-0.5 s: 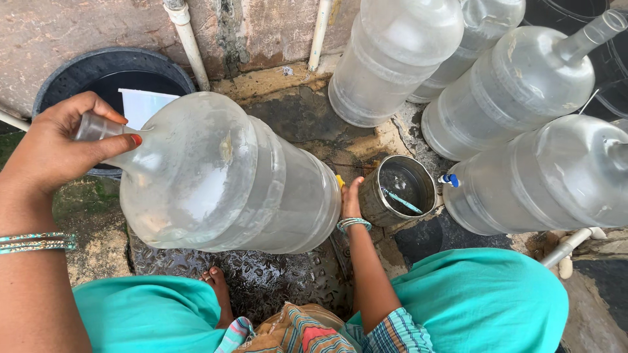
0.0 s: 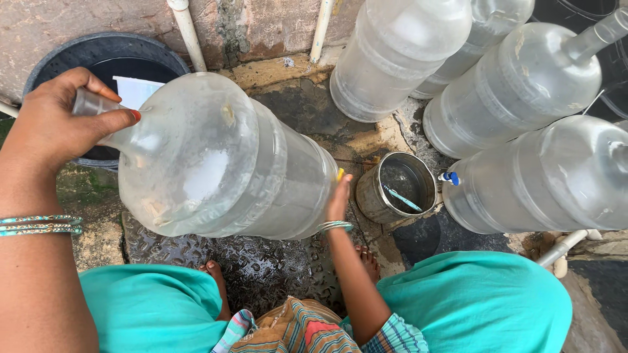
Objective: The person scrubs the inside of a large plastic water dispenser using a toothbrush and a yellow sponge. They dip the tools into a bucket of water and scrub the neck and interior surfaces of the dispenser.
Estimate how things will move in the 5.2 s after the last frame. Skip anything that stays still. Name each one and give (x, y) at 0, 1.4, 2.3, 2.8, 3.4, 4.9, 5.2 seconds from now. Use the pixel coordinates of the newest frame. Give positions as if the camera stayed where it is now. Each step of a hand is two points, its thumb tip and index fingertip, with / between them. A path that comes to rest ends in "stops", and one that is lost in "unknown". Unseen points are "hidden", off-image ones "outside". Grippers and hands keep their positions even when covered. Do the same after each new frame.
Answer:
large clear plastic water jug: (224, 162) (236, 149) (236, 146) (230, 144) stops
yellow sponge: (341, 175) (403, 171) (281, 128) (299, 126) (285, 151) (340, 166) (342, 169)
left hand: (135, 118)/(110, 109) (149, 104)/(120, 89) (164, 102)/(129, 87) (164, 103)/(125, 89) (157, 105)/(116, 92) (134, 109)/(105, 103) (143, 108)/(114, 102)
right hand: (353, 174)/(337, 175) (408, 169)/(409, 169) (265, 165)/(283, 126) (306, 147)/(310, 116) (277, 203)/(296, 151) (332, 168)/(339, 163) (365, 179)/(321, 179)

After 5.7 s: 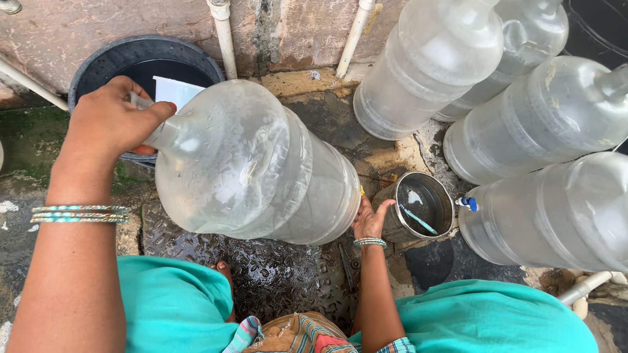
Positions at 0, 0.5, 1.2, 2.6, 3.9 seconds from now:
large clear plastic water jug: (251, 167) (251, 167) (264, 170) (268, 172) (270, 162)
yellow sponge: (361, 190) (310, 154) (316, 151) (295, 96) (276, 155)
left hand: (170, 108)/(147, 103) (159, 107)/(138, 105) (205, 122)/(182, 102) (228, 116)/(217, 109) (193, 92)/(191, 93)
right hand: (397, 198)/(359, 189) (297, 212)/(304, 156) (325, 197)/(323, 147) (302, 115)/(287, 94) (246, 220)/(269, 163)

